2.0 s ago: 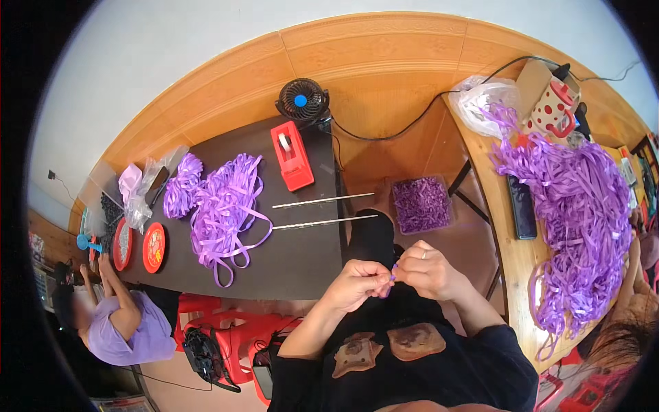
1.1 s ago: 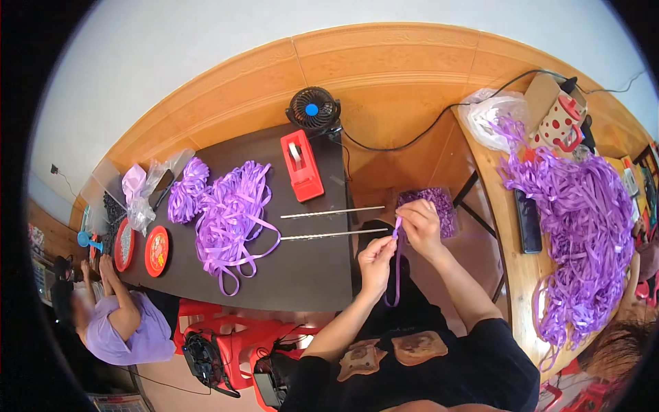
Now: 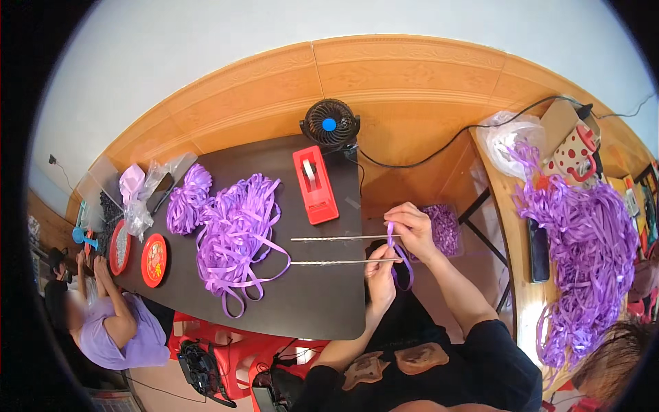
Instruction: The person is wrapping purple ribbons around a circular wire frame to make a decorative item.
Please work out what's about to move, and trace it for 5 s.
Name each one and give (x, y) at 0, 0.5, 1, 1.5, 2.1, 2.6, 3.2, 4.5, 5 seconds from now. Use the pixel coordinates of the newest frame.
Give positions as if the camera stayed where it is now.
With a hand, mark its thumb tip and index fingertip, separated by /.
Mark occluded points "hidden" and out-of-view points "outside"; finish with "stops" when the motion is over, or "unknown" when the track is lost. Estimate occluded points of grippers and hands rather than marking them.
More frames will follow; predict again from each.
purple ribbon loop: (399, 250) (389, 255) (385, 287) (384, 290) (385, 292) (388, 282) (385, 281) (387, 228) (385, 238)
left hand: (392, 253)/(392, 245) (390, 267)/(395, 263) (389, 328)/(397, 324) (386, 339)/(393, 333) (387, 317)/(385, 309) (390, 321)/(395, 318) (387, 323)/(393, 319) (386, 256)/(387, 247) (383, 240)/(382, 230)
right hand: (393, 224)/(389, 220) (381, 250)/(379, 248) (389, 314)/(387, 315) (390, 342)/(389, 343) (387, 359)/(390, 357) (411, 315)/(413, 309) (394, 309)/(387, 297) (374, 206)/(377, 210) (383, 239)/(380, 239)

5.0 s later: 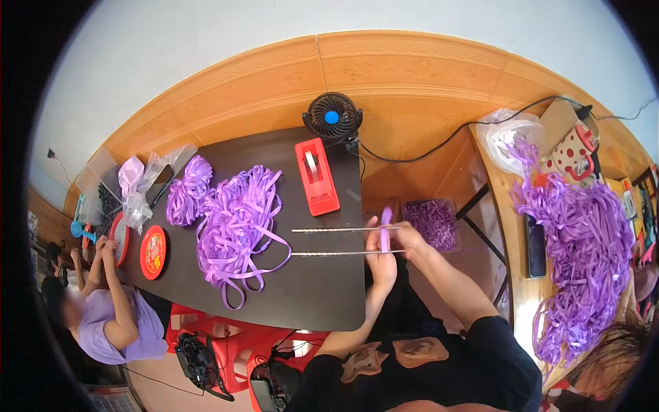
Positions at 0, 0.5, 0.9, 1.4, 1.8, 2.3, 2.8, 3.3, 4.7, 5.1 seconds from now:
purple ribbon loop: (385, 231) (384, 258) (384, 261) (384, 262) (384, 263) (386, 263) (384, 261) (386, 259) (384, 238) (382, 236)
left hand: (383, 233)/(383, 222) (387, 282)/(395, 281) (386, 291)/(394, 289) (384, 301)/(392, 303) (378, 303)/(380, 300) (388, 297)/(391, 296) (386, 298)/(391, 297) (386, 311)/(393, 310) (384, 247)/(389, 243) (383, 257)/(390, 254)
right hand: (383, 232)/(380, 232) (396, 270)/(395, 269) (390, 281)/(387, 287) (388, 291)/(387, 295) (387, 304)/(389, 306) (389, 305)/(389, 307) (406, 292)/(407, 286) (394, 302)/(389, 294) (393, 243)/(386, 238) (382, 254)/(377, 250)

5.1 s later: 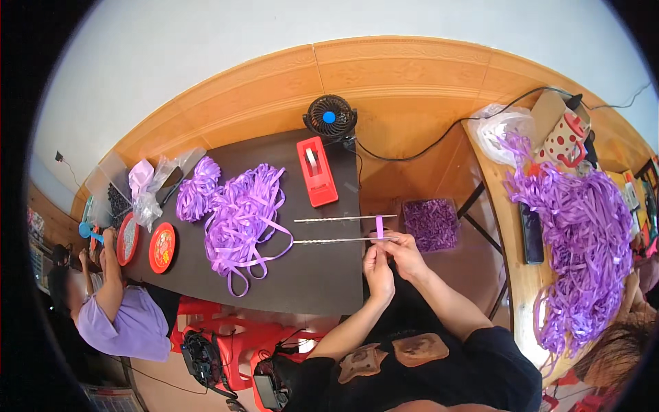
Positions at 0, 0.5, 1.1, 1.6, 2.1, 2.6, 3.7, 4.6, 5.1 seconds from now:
small piece of clear tape: hidden hidden hidden hidden (315, 170) (330, 195) (380, 225) (383, 228) (384, 230)
left hand: (381, 248)/(388, 246) (365, 245)/(383, 240) (347, 239)/(384, 237) (349, 239)/(389, 235) (354, 238)/(391, 236) (352, 240)/(388, 236) (352, 242)/(388, 240) stops
right hand: (380, 244)/(374, 241) (380, 246)/(375, 248) (421, 241)/(415, 242) (323, 176)/(326, 183) (318, 175)/(319, 182) (331, 197)/(333, 200) (385, 230)/(389, 230) (377, 231)/(390, 226) (389, 232)/(387, 232)

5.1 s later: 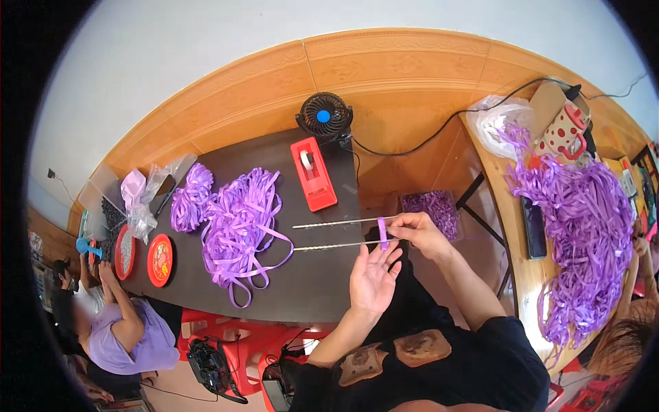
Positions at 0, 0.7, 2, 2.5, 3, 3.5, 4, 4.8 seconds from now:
right hand: (392, 233)/(389, 232) (391, 234)/(388, 231) (388, 220)/(369, 209) (397, 229)/(388, 210) (382, 234)/(371, 213) (394, 227)/(390, 206) (383, 229)/(384, 201) (381, 228)/(371, 206)

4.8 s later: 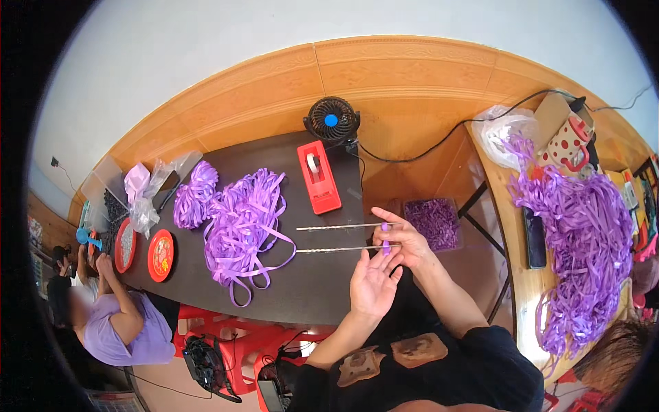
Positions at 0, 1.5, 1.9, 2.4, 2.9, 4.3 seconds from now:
purple ribbon loop: (385, 237) (433, 230) hidden hidden hidden hidden
purple ribbon loop: hidden hidden (281, 248) (370, 306) (435, 266) (418, 302)
left hand: (360, 252)/(392, 247) (395, 289)/(408, 282) (300, 267)/(297, 261) (338, 287)/(338, 278) (258, 254)/(258, 247) (416, 288)/(430, 289)
right hand: (384, 233)/(374, 211) (433, 208)/(426, 206) (439, 219)/(442, 211) (409, 296)/(401, 297) (502, 263)/(491, 259) (424, 288)/(419, 278)

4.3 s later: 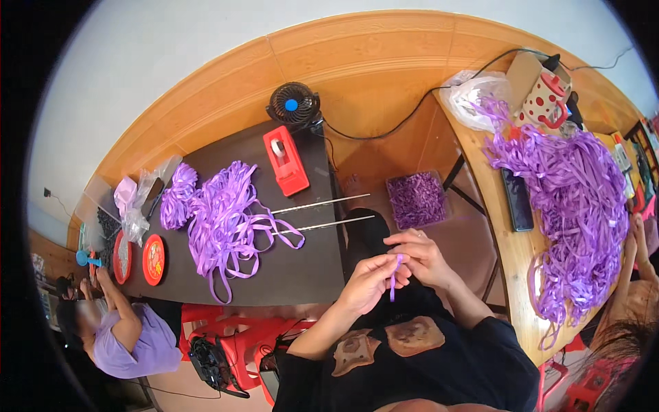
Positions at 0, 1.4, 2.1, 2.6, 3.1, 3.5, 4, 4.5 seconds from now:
purple ribbon loop: (395, 274) (389, 243) (385, 238) (382, 237) (393, 242) (395, 272) stops
left hand: (391, 259)/(407, 260) (372, 288)/(375, 259) (358, 250)/(360, 237) (361, 246)/(366, 229) (373, 250)/(373, 225) (394, 273)/(400, 274) (390, 270)/(397, 270) (391, 264)/(391, 262)
right hand: (402, 260)/(394, 249) (420, 220)/(416, 220) (423, 223)/(421, 223) (420, 230)/(419, 230) (416, 245)/(414, 242) (406, 264)/(396, 255) (405, 263)/(403, 262) (403, 261)/(403, 260)

